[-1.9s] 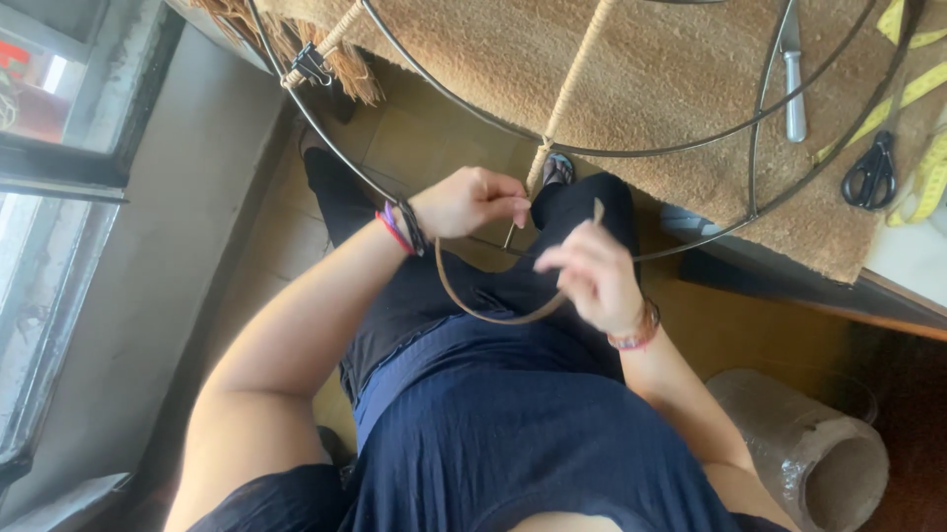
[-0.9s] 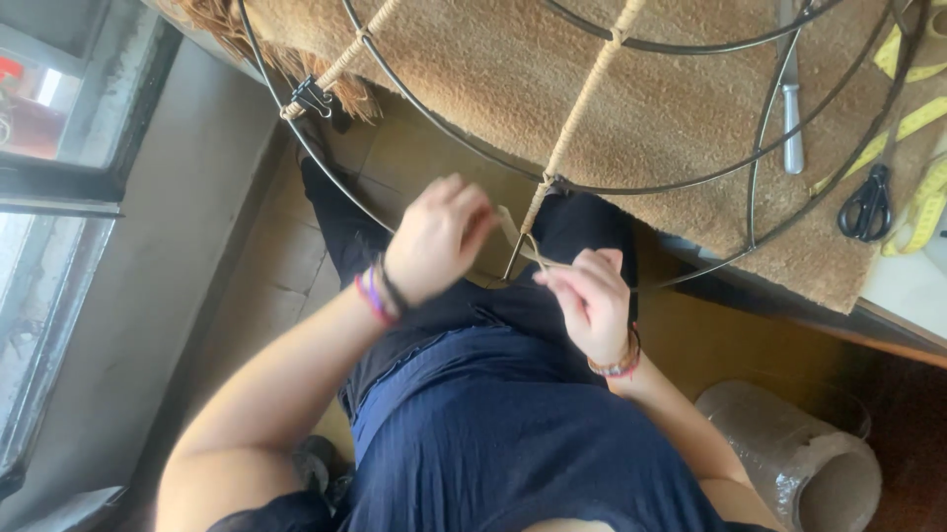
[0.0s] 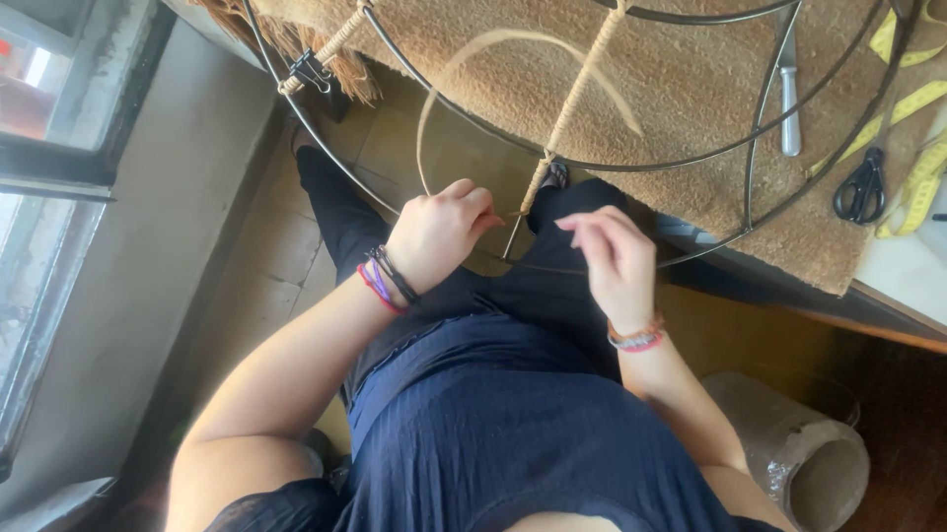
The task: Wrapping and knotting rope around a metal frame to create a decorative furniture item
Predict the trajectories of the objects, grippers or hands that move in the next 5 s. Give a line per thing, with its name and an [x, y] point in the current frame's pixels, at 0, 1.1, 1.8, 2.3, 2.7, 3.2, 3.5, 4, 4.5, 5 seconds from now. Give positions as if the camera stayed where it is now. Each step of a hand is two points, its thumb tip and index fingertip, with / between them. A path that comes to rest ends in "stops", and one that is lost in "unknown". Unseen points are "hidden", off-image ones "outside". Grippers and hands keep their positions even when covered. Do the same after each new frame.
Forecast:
tan rope strand: [459, 59] [516, 238] [500, 187] [499, 217] [501, 207] [533, 242] [520, 301] [432, 90] [534, 210] [518, 290]
left hand: [498, 221]/[479, 218] [508, 223]/[502, 239] [502, 218]/[490, 220] [492, 216]/[494, 235] [494, 199]/[488, 215] [497, 213]/[482, 225] [498, 263]/[546, 215] [484, 206]/[449, 216] [530, 191]/[530, 183] [526, 277]/[575, 242]
right hand: [584, 223]/[561, 223] [548, 252]/[542, 252] [590, 284]/[572, 269] [538, 232]/[534, 226] [539, 228]/[535, 199] [558, 256]/[547, 267] [527, 322]/[527, 315] [539, 239]/[544, 227] [529, 229]/[525, 223] [520, 325]/[524, 311]

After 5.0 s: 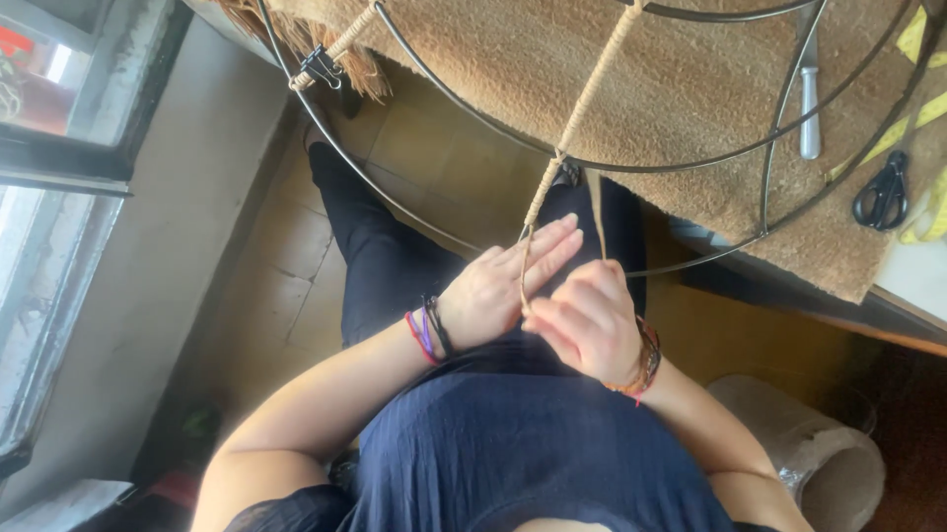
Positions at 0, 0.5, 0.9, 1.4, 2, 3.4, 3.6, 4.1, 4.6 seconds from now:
tan rope strand: [525, 288] [431, 165] [516, 217] [540, 254] [517, 238] [439, 307] [496, 239] [564, 202] [470, 312]
left hand: [533, 275]/[584, 241] [508, 221]/[495, 238] [527, 226]/[513, 230] [522, 218]/[501, 222] [501, 251]/[502, 253] [527, 236]/[513, 243] [518, 228]/[520, 242] [535, 185]/[533, 182] [537, 233]/[534, 250]
right hand: [527, 323]/[531, 309] [547, 231]/[547, 220] [550, 234]/[543, 216] [556, 274]/[550, 284] [555, 280]/[551, 296] [534, 260]/[528, 259] [538, 234]/[541, 215] [534, 244]/[534, 241] [493, 355]/[490, 337]

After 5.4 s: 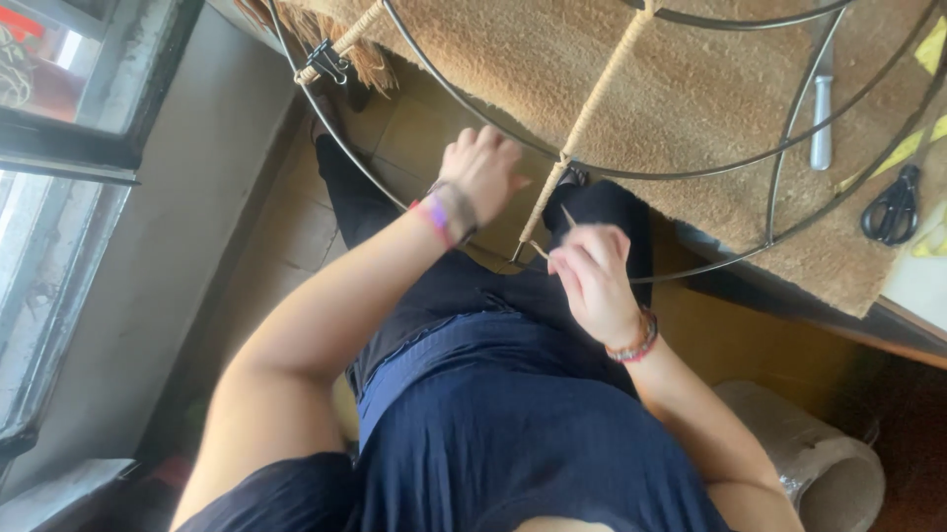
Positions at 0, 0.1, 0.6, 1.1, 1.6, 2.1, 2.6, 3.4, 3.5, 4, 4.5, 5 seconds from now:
tan rope strand: [542, 253] [539, 267] [556, 212] [495, 175] [580, 210] [552, 281] [440, 214] [470, 248] [471, 252] [451, 180] [483, 269] [486, 232]
left hand: [522, 185]/[512, 161] [512, 205]/[500, 194] [519, 244]/[522, 263] [478, 192]/[468, 203] [557, 209]/[548, 205] [545, 276]/[544, 271] [479, 231]/[479, 238] [461, 243]/[438, 249] [463, 257]/[445, 256] [470, 248]/[478, 187] [472, 288]/[459, 303] [484, 273]/[525, 215]
right hand: [555, 260]/[557, 271] [554, 284]/[544, 289] [560, 247]/[536, 243] [537, 258]/[529, 228] [525, 242]/[525, 247] [565, 285]/[563, 281] [514, 248]/[510, 243] stops

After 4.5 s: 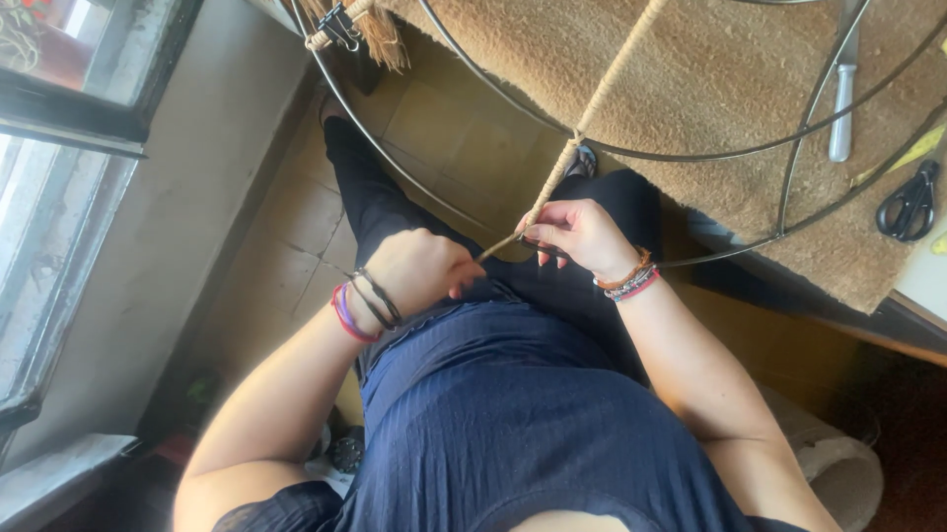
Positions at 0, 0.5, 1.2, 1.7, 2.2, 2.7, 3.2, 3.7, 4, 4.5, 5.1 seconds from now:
tan rope strand: [491, 251] [496, 213] [548, 198] [546, 267] [521, 222] [541, 246] [539, 271] [512, 188] [532, 230] [552, 230] [504, 208]
left hand: [480, 269]/[465, 284] [493, 253]/[538, 195] [541, 182]/[529, 188] [522, 262]/[527, 254] [531, 214]/[503, 207] [516, 213]/[508, 208] [527, 253]/[513, 253] [506, 186]/[493, 193] [548, 209]/[530, 204] [524, 258]/[512, 242] [494, 201]/[487, 201]
right hand: [526, 233]/[521, 229] [524, 231]/[522, 233] [539, 227]/[547, 227] [574, 240]/[566, 262] [545, 231]/[537, 230] [538, 255]/[542, 252] [549, 275]/[553, 270] [553, 226]/[543, 225] [527, 231]/[515, 223] [534, 258]/[543, 250] [544, 235]/[540, 229]

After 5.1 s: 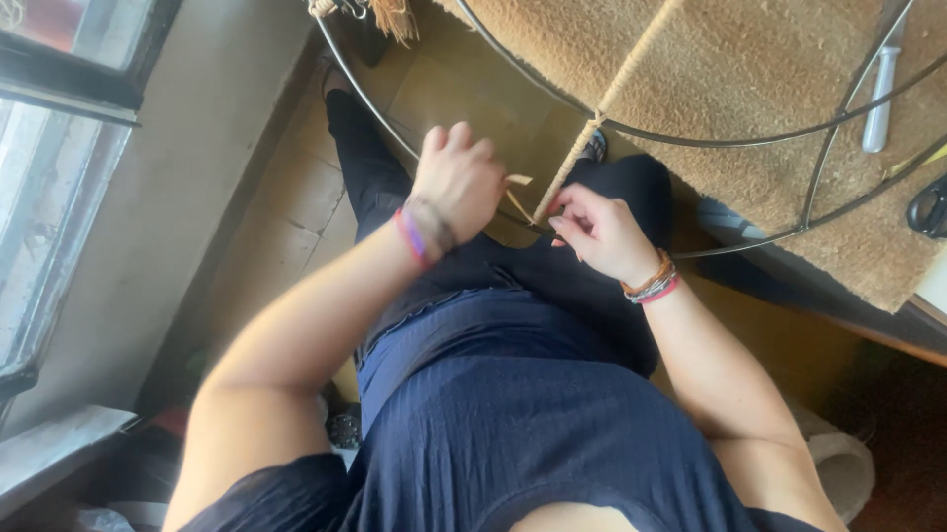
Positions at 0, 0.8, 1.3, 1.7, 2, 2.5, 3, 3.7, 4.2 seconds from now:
tan rope strand: [512, 195] [561, 238] [514, 274] [532, 228] stops
left hand: [502, 187]/[495, 187] [518, 226]/[509, 239] [529, 230]/[536, 245] [522, 227]/[517, 216] [516, 218]/[504, 220] [525, 209]/[525, 215] [533, 243]/[519, 250] [549, 217]/[545, 213] [538, 259]/[545, 251]
right hand: [553, 225]/[549, 219] [546, 252]/[551, 242] [573, 254]/[573, 244] [524, 237]/[546, 242] [525, 233]/[550, 239] [524, 232]/[551, 238] [527, 235]/[553, 241] [549, 223]/[542, 243] [540, 220]/[540, 213]

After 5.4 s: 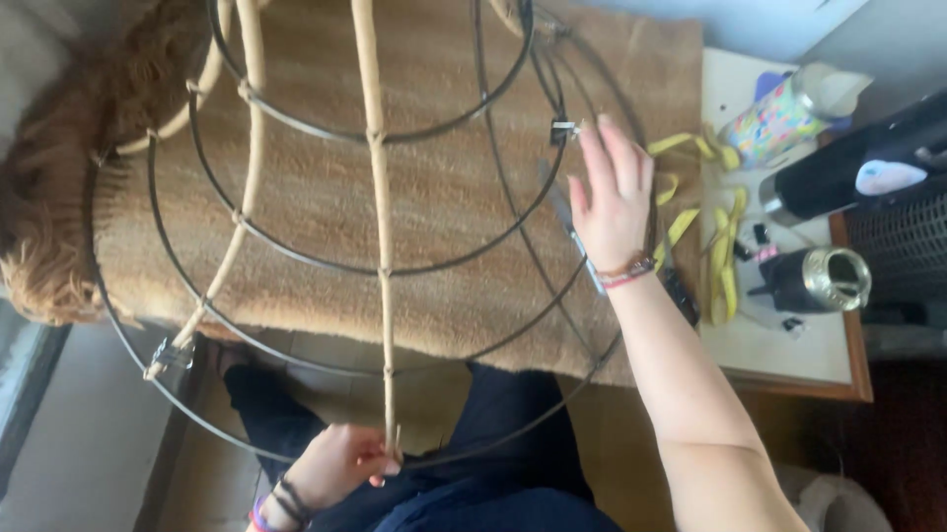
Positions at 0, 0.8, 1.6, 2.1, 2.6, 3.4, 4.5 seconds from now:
tan rope strand: [395, 448] [398, 446] [396, 436] [394, 430] [397, 428] [608, 332] hidden
metal wire frame: [379, 199] [379, 199] [379, 199] [379, 199] [379, 199] [585, 151] hidden
black binder clip: [562, 132] [559, 154] [455, 394] [441, 379] [437, 381] [437, 381] hidden
left hand: [393, 466]/[395, 468] [400, 467]/[393, 469] [404, 468]/[400, 457] [400, 461]/[400, 453] [402, 461]/[390, 426] [719, 366]/[737, 345] outside
right hand: [578, 170]/[584, 130] [576, 147]/[556, 135] [452, 429]/[444, 405] [417, 413]/[414, 396] [437, 437]/[429, 391] [732, 341]/[723, 320] [882, 468]/[886, 467]

